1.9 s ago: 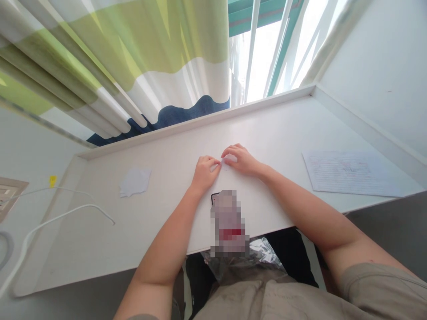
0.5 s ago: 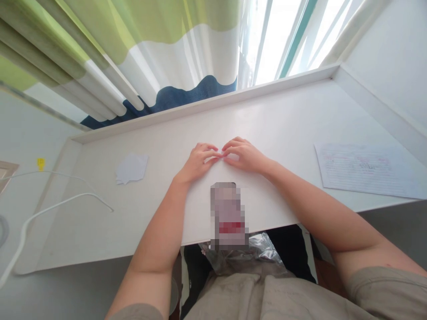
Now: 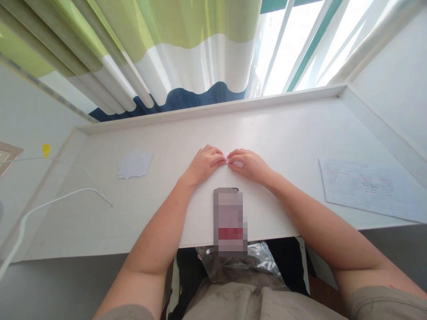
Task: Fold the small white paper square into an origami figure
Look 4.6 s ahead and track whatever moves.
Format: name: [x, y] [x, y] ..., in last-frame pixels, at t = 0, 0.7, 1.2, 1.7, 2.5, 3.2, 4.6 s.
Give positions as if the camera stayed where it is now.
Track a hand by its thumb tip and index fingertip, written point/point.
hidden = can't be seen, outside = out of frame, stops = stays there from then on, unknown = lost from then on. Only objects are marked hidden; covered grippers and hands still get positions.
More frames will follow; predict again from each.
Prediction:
right hand: [229, 164]/[227, 168] [230, 165]/[225, 169] [233, 166]/[230, 172] [239, 163]/[230, 169] [235, 169]/[226, 172] [235, 170]/[226, 170] [242, 160]/[227, 159]

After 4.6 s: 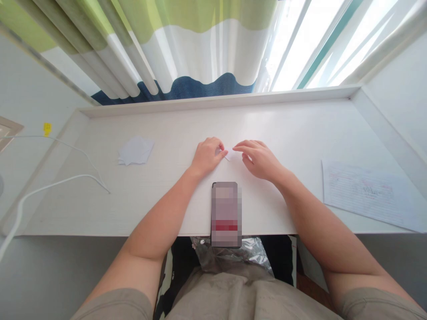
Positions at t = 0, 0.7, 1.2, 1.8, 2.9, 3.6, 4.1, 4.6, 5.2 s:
right hand: [244, 155]/[229, 153] [236, 160]/[226, 162] [237, 161]/[228, 163] [236, 162]/[226, 164] [234, 165]/[225, 166] [234, 164]/[223, 164] [233, 165]/[222, 165] [231, 168]/[223, 166] [233, 156]/[226, 158]

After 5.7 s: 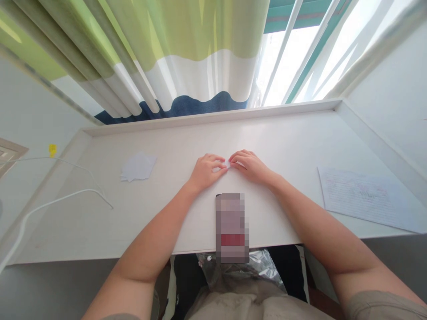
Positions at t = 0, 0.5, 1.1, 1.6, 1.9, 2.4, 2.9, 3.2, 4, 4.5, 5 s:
left hand: [226, 170]/[226, 172] [223, 167]/[225, 169] [221, 167]/[225, 168] [222, 170]/[223, 172] [223, 169]/[224, 174] [222, 169]/[226, 170] [223, 168]/[225, 168] [223, 166]/[228, 167] [223, 165]/[226, 161] [224, 167]/[227, 164] [223, 169]/[228, 165]

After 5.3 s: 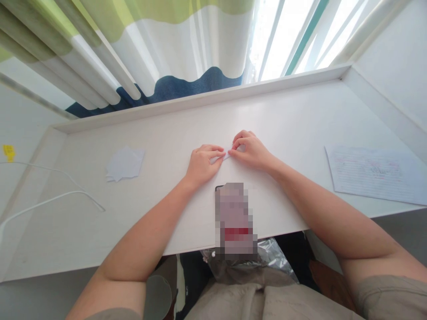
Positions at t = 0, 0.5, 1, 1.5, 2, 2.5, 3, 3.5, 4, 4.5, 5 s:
small folded white paper: [226, 155] [227, 156] [227, 152] [229, 152] stops
left hand: [222, 158]/[228, 156] [221, 160]/[228, 159] [227, 161]/[232, 160] [227, 164]/[231, 163] [227, 163]/[231, 163] [228, 163]/[233, 159] [227, 162]/[230, 163] [226, 162]/[230, 164] [227, 163]/[232, 160] [226, 166]/[230, 166] [226, 166]/[228, 167]
right hand: [229, 152]/[233, 155] [230, 151]/[232, 154] [230, 150]/[232, 153] [232, 148]/[234, 150] [232, 149]/[233, 153] [230, 149]/[232, 153] [237, 143]/[234, 144] [231, 148]/[230, 148] [229, 150]/[229, 147] [229, 149]/[229, 146] [228, 153]/[228, 146]

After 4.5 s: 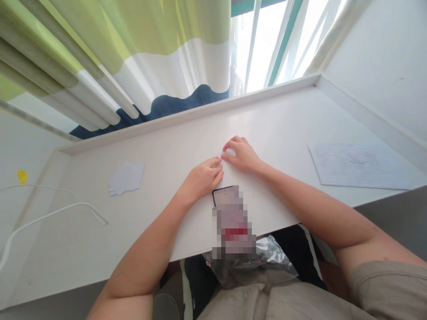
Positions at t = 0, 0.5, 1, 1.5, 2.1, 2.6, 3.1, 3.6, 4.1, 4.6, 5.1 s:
small folded white paper: [226, 155] [225, 157] [225, 160] [223, 159] [221, 163] [221, 163] [222, 164] [223, 168] stops
left hand: [220, 171]/[224, 171] [221, 171]/[223, 172] [219, 166]/[223, 162] [219, 163]/[221, 155] [218, 165]/[216, 163] [218, 165]/[218, 159] [219, 165]/[221, 161] [218, 163]/[219, 164] [217, 163]/[222, 161] [218, 167]/[223, 169] [219, 168]/[224, 168]
right hand: [222, 156]/[222, 153] [222, 160]/[222, 153] [223, 165]/[218, 158] [224, 160]/[226, 160] [226, 164]/[217, 160] [223, 163]/[218, 159] [223, 163]/[219, 158] [225, 162]/[222, 164] stops

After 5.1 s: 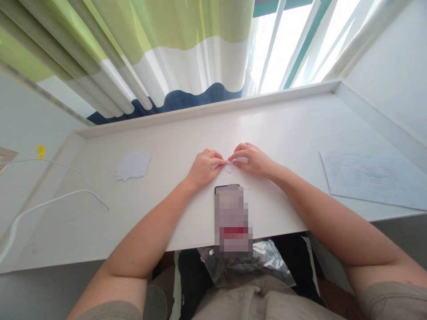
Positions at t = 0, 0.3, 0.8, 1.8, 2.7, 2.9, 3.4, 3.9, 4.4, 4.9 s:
left hand: [224, 165]/[229, 165] [224, 165]/[231, 167] [224, 167]/[225, 163] [225, 168]/[225, 169] [224, 167]/[223, 163] [225, 161]/[225, 163] [226, 158]/[223, 161] [225, 156]/[222, 158] [223, 157]/[224, 156] [217, 153]/[218, 154]
right hand: [233, 161]/[227, 164] [233, 162]/[226, 165] [232, 162]/[227, 165] [234, 163]/[231, 167] [228, 162]/[226, 161] [228, 161]/[227, 161] [229, 157]/[231, 161] [228, 154]/[230, 156] [233, 147]/[229, 150] [229, 159]/[228, 162]

